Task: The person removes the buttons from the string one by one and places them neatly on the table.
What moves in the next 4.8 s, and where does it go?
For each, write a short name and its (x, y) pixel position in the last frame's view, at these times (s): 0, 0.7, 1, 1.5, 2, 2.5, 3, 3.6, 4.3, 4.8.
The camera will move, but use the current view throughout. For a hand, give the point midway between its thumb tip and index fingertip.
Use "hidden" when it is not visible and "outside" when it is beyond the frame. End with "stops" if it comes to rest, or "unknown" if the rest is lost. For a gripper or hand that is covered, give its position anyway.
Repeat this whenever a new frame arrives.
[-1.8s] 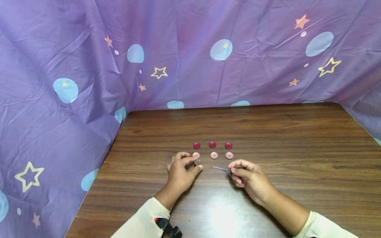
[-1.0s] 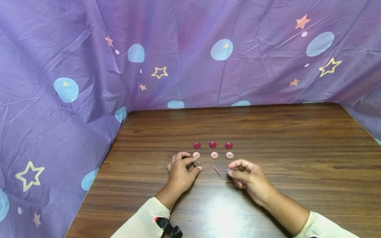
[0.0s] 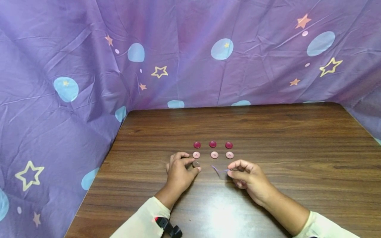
purple string: (227, 171) (227, 172) (228, 172) (231, 167) (232, 167) (233, 168) (238, 170) stops
gray button: hidden (230, 173) (229, 172) (234, 166) (233, 167) (232, 169) (231, 170) (230, 170) (229, 172) (228, 173)
left hand: (203, 164) (204, 164) (204, 164) (204, 164) (204, 164) (205, 164) (204, 158) (213, 162) (219, 166) (222, 168)
right hand: (231, 171) (232, 170) (233, 172) (237, 166) (239, 165) (238, 167) (237, 169) stops

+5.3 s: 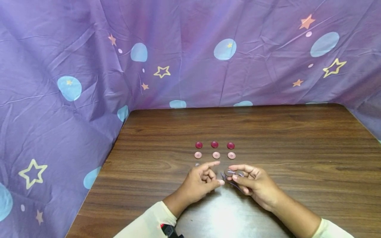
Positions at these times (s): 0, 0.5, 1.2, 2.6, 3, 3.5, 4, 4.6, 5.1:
purple string: (236, 173) (234, 175) (232, 177) (231, 176) (235, 175) (239, 174) (241, 174) (244, 174) (248, 171)
gray button: (228, 174) (227, 175) (225, 177) (223, 177) (222, 176) (222, 176) (222, 176) (220, 173) (218, 172)
left hand: (226, 170) (228, 172) (230, 175) (231, 176) (230, 176) (229, 176) (229, 175) (227, 174) (225, 171)

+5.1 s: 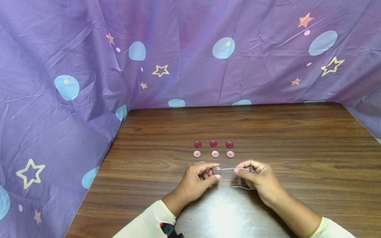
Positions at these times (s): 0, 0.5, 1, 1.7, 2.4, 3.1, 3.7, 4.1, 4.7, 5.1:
purple string: (246, 169) (248, 166) (250, 165) (251, 164) (255, 165) (257, 167) (257, 167) (261, 166) stops
gray button: (217, 171) (215, 169) (212, 166) (209, 163) (207, 161) (206, 162) (206, 163) (208, 164) (211, 165) (213, 167)
left hand: (224, 170) (222, 168) (220, 166) (217, 163) (215, 161) (214, 161) (214, 163) (215, 163) (219, 164) (219, 165)
right hand: (239, 169) (243, 166) (245, 164) (246, 164) (250, 166) (253, 169) (253, 170) (258, 169) stops

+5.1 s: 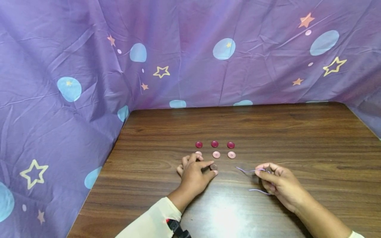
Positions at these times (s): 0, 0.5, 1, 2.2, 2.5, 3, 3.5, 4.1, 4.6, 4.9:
gray button: (268, 171) (269, 171) hidden hidden hidden (270, 168) (270, 166) (265, 165) stops
right hand: (259, 171) (260, 171) (260, 170) (259, 170) (259, 171) (264, 165) (266, 163) stops

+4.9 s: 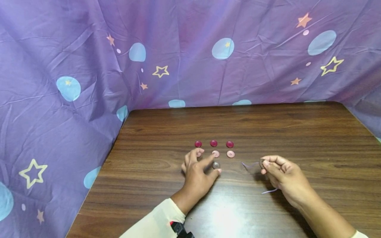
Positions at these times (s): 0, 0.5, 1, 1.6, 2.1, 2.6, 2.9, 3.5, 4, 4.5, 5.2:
purple string: (260, 161) (259, 164) (256, 170) (251, 171) (246, 175) (244, 175) (243, 176) (241, 178) (240, 179) (240, 179) (243, 176)
gray button: (262, 163) (257, 163) (252, 168) (246, 171) (241, 175) (239, 176) (238, 177) (237, 178) stops
left hand: (223, 161) (227, 162) (231, 165) (234, 170) (239, 174) stops
right hand: (265, 162) (261, 163) (257, 167) (253, 170) (248, 173) (246, 174) (246, 175) stops

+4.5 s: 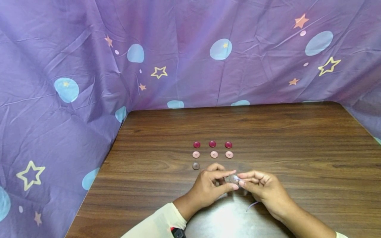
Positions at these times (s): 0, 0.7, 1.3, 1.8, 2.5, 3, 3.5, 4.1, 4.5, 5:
purple string: (239, 179) (241, 177) (247, 171) (253, 166) (259, 163) (265, 158) (274, 155) (278, 154) (280, 153) (282, 153)
gray button: (233, 179) (233, 178) (232, 177) (231, 176) (230, 175) (230, 174) (230, 175) (230, 174) (229, 171) (230, 170)
left hand: (240, 178) (239, 177) (239, 176) (238, 176) (237, 174) (236, 174) (236, 174) (236, 173) (236, 170) (236, 170)
right hand: (242, 179) (245, 177) (251, 172) (256, 167) (262, 164) (269, 159) (278, 155) (281, 155) (284, 154) (285, 154)

